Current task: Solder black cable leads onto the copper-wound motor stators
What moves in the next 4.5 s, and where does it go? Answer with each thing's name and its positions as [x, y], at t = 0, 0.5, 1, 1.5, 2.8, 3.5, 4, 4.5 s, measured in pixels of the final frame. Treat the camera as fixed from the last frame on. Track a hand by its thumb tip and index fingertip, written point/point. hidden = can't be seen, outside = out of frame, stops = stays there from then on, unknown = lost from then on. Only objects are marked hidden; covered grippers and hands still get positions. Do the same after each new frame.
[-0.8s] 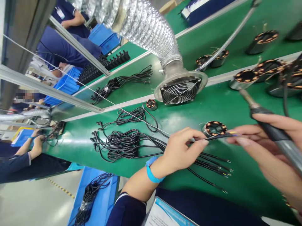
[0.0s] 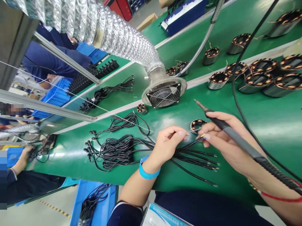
soldering iron: [231, 133] [227, 136] [233, 141] [225, 143] [207, 134] [214, 131] [225, 143] [237, 156]
black cable with stripped leads: [145, 130] [146, 130] [141, 135] stops
left hand: [187, 130]/[186, 136] [205, 141]/[197, 148] [181, 127]/[180, 129] [182, 127]/[181, 130] [182, 126]/[181, 129] [184, 130]/[184, 134] [188, 134]/[187, 137] [189, 132]/[187, 135]
right hand: [201, 132]/[206, 115] [201, 137]/[204, 122] [213, 136]/[211, 130] [210, 137]/[207, 138] [191, 129]/[185, 116] [197, 126]/[195, 113] unknown

